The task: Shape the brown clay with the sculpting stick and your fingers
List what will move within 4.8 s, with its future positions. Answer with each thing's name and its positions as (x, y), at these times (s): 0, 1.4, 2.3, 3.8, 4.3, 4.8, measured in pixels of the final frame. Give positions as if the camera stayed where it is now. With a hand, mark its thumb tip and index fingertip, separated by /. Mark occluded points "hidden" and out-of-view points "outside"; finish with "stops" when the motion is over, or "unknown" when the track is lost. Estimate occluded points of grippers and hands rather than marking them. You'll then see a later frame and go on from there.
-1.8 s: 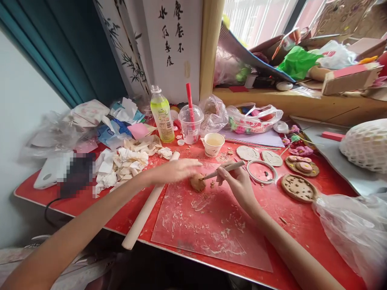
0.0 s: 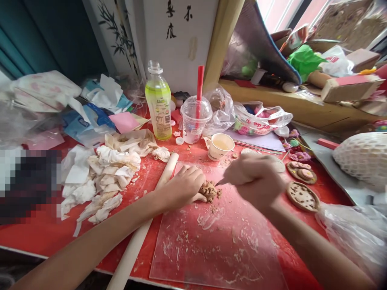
brown clay lump: (209, 191) (208, 196) (208, 196) (210, 197) (211, 202) (212, 200)
gray sculpting stick: (223, 181) (203, 183) (213, 181) (212, 184) (201, 194) (210, 185)
left hand: (205, 199)/(198, 187) (198, 192)/(203, 176) (199, 190)/(205, 177) (202, 195)/(205, 186) (203, 195)/(200, 187) (203, 193)/(199, 189)
right hand: (240, 170)/(263, 179) (218, 166)/(236, 175) (230, 160)/(242, 172) (224, 166)/(235, 178) (220, 190)/(237, 198) (223, 162)/(234, 176)

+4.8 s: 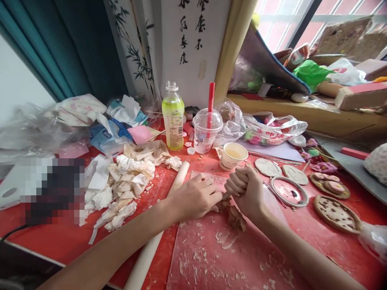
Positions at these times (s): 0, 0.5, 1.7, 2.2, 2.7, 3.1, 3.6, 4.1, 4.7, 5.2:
brown clay lump: (230, 213) (236, 208) (237, 186) (236, 208) (237, 214) (236, 222) (241, 223) (242, 230) (253, 239) (249, 240)
gray sculpting stick: (227, 196) (237, 190) (237, 184) (238, 186) (235, 187) (233, 187) stops
left hand: (220, 205)/(215, 200) (221, 195)/(224, 189) (246, 197)/(242, 181) (253, 181)/(251, 177) (232, 171)/(233, 196) (246, 159)/(249, 184) (239, 222)/(237, 206) (252, 231)/(247, 208) (257, 196)/(250, 227) (243, 218)/(244, 218)
right hand: (240, 171)/(253, 186) (254, 169)/(261, 185) (258, 168)/(262, 182) (257, 167)/(260, 181) (256, 167)/(259, 180) (255, 167)/(259, 180) (256, 166)/(260, 180) (253, 166)/(259, 180) stops

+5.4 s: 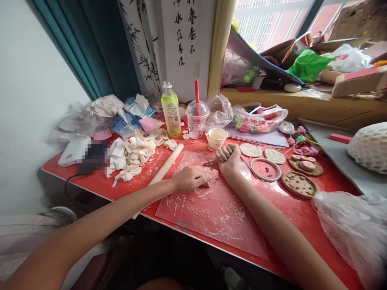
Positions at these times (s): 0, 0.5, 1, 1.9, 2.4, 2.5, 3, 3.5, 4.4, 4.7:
brown clay lump: (206, 184) (205, 182) (204, 179) (207, 174) (199, 170) (201, 176) hidden hidden hidden hidden
left hand: (212, 177)/(209, 188) (218, 166)/(205, 183) (206, 177)/(217, 174) (205, 175)/(205, 170) (205, 173)/(206, 162) (203, 177)/(209, 167) (205, 177)/(208, 166) (204, 167)/(206, 166) (204, 170)/(205, 167) (197, 152)/(202, 150)

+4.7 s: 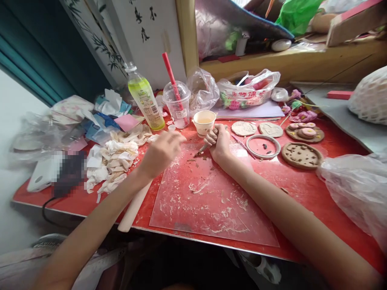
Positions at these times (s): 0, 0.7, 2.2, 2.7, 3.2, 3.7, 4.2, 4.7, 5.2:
gray sculpting stick: (205, 147) (205, 147) (234, 127) (232, 132) (225, 138) (229, 133) (230, 135) (220, 141) (216, 145)
left hand: (181, 144)/(187, 140) (200, 161)/(189, 161) (204, 157)/(204, 156) (195, 153)/(193, 154) (197, 158)/(192, 149) (218, 132)/(203, 155) (214, 144)/(214, 138) (227, 192)/(219, 186) (191, 121)/(180, 141)
right hand: (213, 123)/(219, 134) (213, 122)/(220, 133) (235, 56)/(251, 86) (229, 72)/(241, 94) (214, 80)/(227, 107) (219, 76)/(231, 102) (220, 79)/(231, 102) (214, 98)/(223, 113) (205, 115)/(220, 129)

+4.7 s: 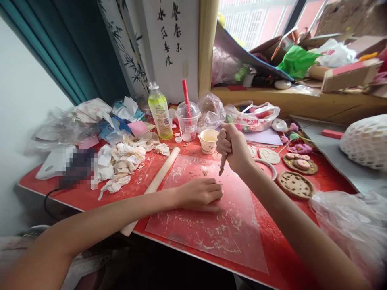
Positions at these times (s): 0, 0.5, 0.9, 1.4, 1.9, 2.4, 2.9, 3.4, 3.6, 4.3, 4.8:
gray sculpting stick: (223, 161) (218, 163) (215, 160) (216, 156) (218, 155) (230, 146) (231, 146) (232, 145) (252, 135) (250, 137) (228, 158)
left hand: (225, 210)/(218, 202) (200, 140)/(189, 156) (201, 151)/(214, 149) (215, 162)/(213, 166) (214, 159)/(208, 169) (209, 171)/(214, 170) (202, 169)/(209, 164) (219, 156)/(227, 150) (235, 172)/(239, 160) (217, 186)/(225, 177) (205, 171)/(206, 171)
right hand: (222, 124)/(229, 138) (213, 136)/(224, 150) (232, 130)/(239, 147) (238, 135)/(242, 150) (245, 128)/(249, 144) (259, 116)/(262, 138) (260, 112)/(264, 137) (263, 111)/(266, 135) (293, 100)/(294, 125) (292, 102)/(294, 127) (231, 131)/(242, 143)

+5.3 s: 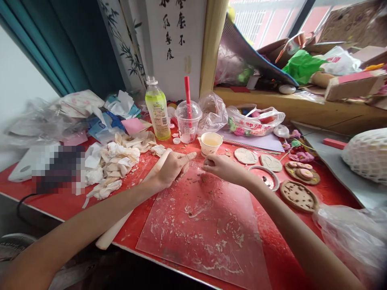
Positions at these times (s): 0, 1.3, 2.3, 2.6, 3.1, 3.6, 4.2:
gray sculpting stick: (208, 163) (210, 174) (210, 174) (210, 174) hidden hidden hidden
left hand: (196, 154)/(182, 171) (180, 151)/(177, 172) (190, 154)/(182, 178) (190, 154)/(184, 178) (191, 156)/(186, 176) (196, 164)/(196, 164) (194, 164)/(196, 164)
right hand: (204, 167)/(212, 169) (190, 158)/(162, 177) (218, 229)/(237, 220) (217, 225)/(237, 224) (192, 173)/(193, 177) (199, 163)/(200, 159) (194, 167)/(193, 168)

